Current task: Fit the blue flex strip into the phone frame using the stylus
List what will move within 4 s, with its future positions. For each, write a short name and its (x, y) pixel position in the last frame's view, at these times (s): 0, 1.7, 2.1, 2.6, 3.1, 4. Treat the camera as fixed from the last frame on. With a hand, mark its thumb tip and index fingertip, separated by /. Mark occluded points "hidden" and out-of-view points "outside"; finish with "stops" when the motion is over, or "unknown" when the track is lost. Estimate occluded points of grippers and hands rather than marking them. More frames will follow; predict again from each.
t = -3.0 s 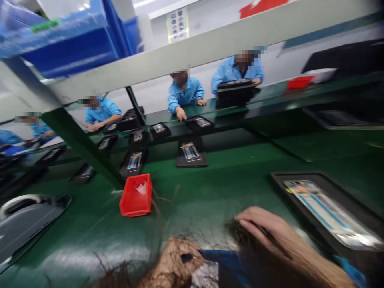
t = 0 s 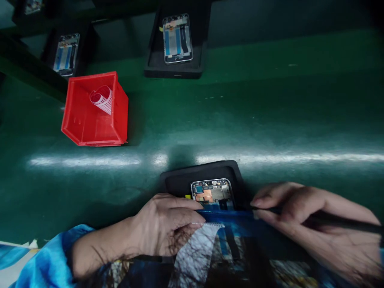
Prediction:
black stylus: (327, 219) hidden (297, 256) (310, 236) (323, 217) (308, 200)
blue plastic film sheet: (246, 234) (225, 235) (225, 234) (222, 233) (240, 236) (238, 233)

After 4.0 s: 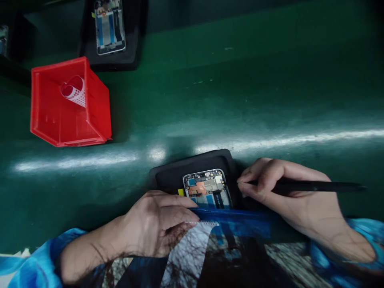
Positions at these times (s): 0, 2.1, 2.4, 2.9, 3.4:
blue plastic film sheet: (231, 226) (214, 203) (217, 199) (215, 197) (217, 194)
white sticker sheet: (187, 254) (194, 263) (188, 267) (194, 267) (209, 264)
left hand: (188, 223)/(196, 223) (195, 221)/(196, 215) (195, 219)/(197, 214) (197, 225)/(198, 210) (186, 220)/(199, 206)
right hand: (244, 185)/(265, 197) (228, 226)/(209, 219) (232, 224)/(213, 220) (226, 217)/(210, 220) (232, 218)/(219, 220)

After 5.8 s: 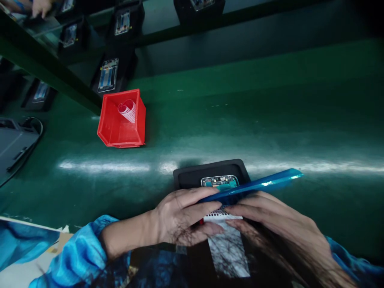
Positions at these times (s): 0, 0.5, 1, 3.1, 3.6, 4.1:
blue plastic film sheet: (249, 188) (250, 185) (252, 189) (254, 194) (248, 194) (248, 200)
white sticker sheet: (227, 242) (218, 242) (225, 243) (216, 243) (213, 239) (214, 237)
left hand: (214, 230)/(220, 207) (218, 221)/(214, 212) (220, 228)/(216, 209) (215, 224)/(217, 214) (212, 213)/(214, 213) (212, 212)/(214, 209)

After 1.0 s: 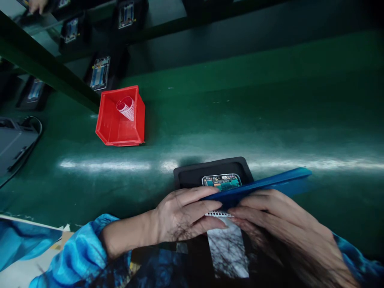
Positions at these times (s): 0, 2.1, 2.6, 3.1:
blue plastic film sheet: (255, 188) (257, 193) (251, 193) (250, 199)
white sticker sheet: (227, 243) (217, 243) (215, 239) (215, 237)
left hand: (222, 228)/(218, 208) (217, 224)/(219, 214) (213, 212)/(215, 212) (213, 211)/(215, 208)

